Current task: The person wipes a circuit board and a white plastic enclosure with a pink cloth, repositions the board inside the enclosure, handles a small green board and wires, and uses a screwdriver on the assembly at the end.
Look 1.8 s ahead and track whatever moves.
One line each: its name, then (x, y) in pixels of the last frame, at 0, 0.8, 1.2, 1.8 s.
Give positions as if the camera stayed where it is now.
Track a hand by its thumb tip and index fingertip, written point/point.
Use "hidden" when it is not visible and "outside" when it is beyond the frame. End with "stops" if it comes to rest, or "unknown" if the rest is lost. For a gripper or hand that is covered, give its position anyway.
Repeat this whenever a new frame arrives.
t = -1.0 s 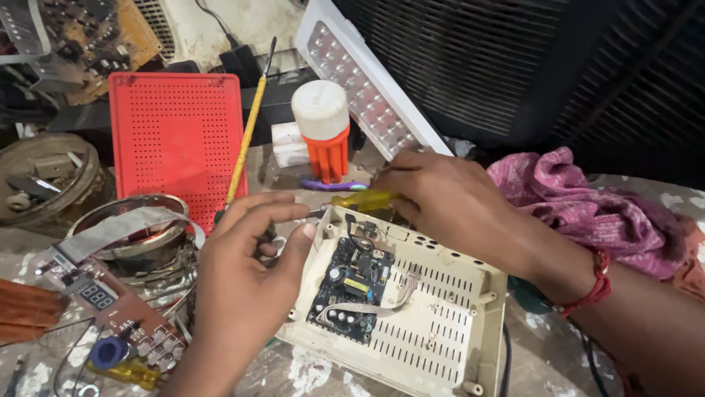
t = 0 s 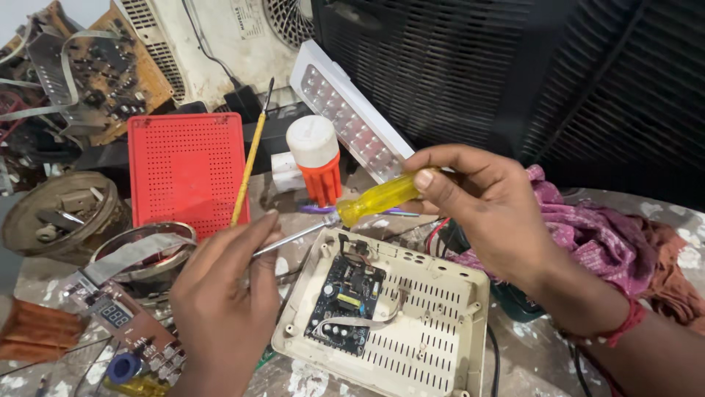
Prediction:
yellow-handled screwdriver: (351, 211) (361, 198) (382, 195) (437, 183)
left hand: (269, 247)/(266, 212) (288, 235)/(283, 222) (315, 238)/(306, 222) (343, 281)/(343, 257)
right hand: (425, 179)/(409, 164) (428, 172)/(410, 154) (436, 162)/(423, 142) (473, 127)/(458, 128)

